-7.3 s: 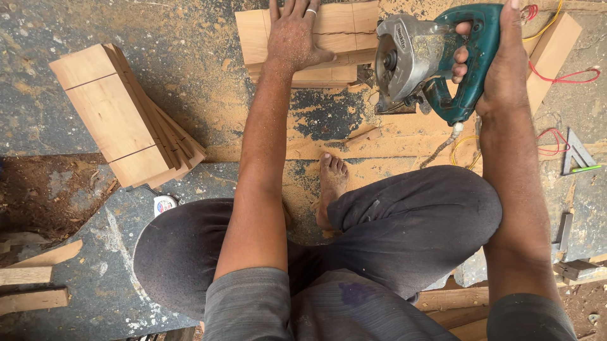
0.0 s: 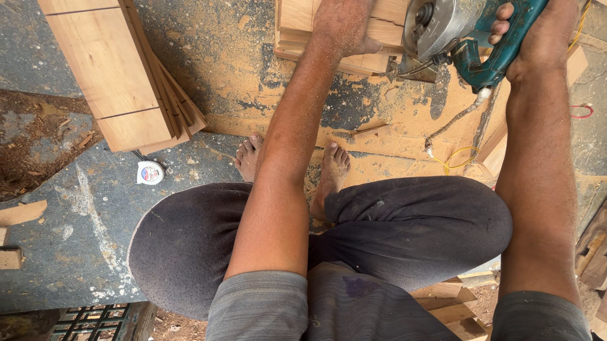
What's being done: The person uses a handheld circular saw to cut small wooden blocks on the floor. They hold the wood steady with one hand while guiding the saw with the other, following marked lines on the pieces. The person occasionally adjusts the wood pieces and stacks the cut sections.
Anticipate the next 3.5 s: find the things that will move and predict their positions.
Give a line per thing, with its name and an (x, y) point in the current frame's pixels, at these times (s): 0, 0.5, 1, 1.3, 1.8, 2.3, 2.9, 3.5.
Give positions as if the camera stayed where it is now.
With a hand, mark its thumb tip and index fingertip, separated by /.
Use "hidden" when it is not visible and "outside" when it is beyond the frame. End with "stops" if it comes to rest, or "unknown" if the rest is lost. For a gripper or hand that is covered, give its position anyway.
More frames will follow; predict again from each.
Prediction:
teal handheld circular saw: (469, 33) (471, 22) outside (499, 19) (512, 85) (518, 77) (516, 76) (498, 78)
cracked wooden board with marked lines: hidden (343, 14) (349, 17) (352, 5) outside outside (346, 15) (349, 17)
right hand: outside/(518, 6) outside outside outside outside/(568, 63) outside/(571, 51) outside/(563, 57) outside/(540, 52)

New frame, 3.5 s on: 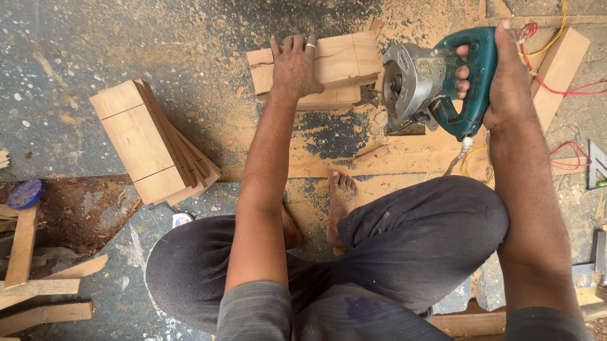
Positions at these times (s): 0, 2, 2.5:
teal handheld circular saw: (436, 81) (410, 78) (413, 85)
left hand: (320, 93)/(309, 35) (331, 85)/(317, 44) (332, 84)/(320, 48)
right hand: (510, 20)/(466, 51) (469, 35)/(436, 57) (473, 39)/(444, 58)

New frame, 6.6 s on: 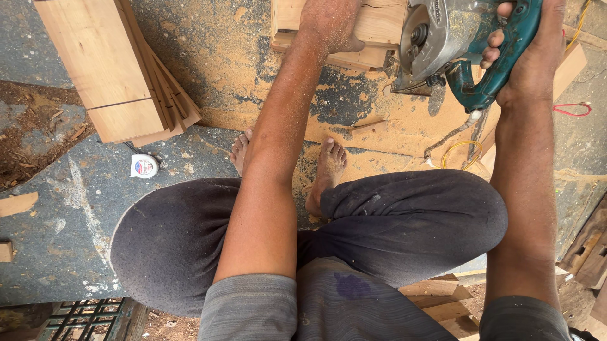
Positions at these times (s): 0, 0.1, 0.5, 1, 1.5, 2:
teal handheld circular saw: (463, 43) (462, 42) (463, 35) (464, 31) (465, 24) (469, 18)
right hand: (555, 7)/(509, 22) (557, 3)/(510, 19) outside/(508, 21) outside/(510, 17) outside/(519, 4) outside

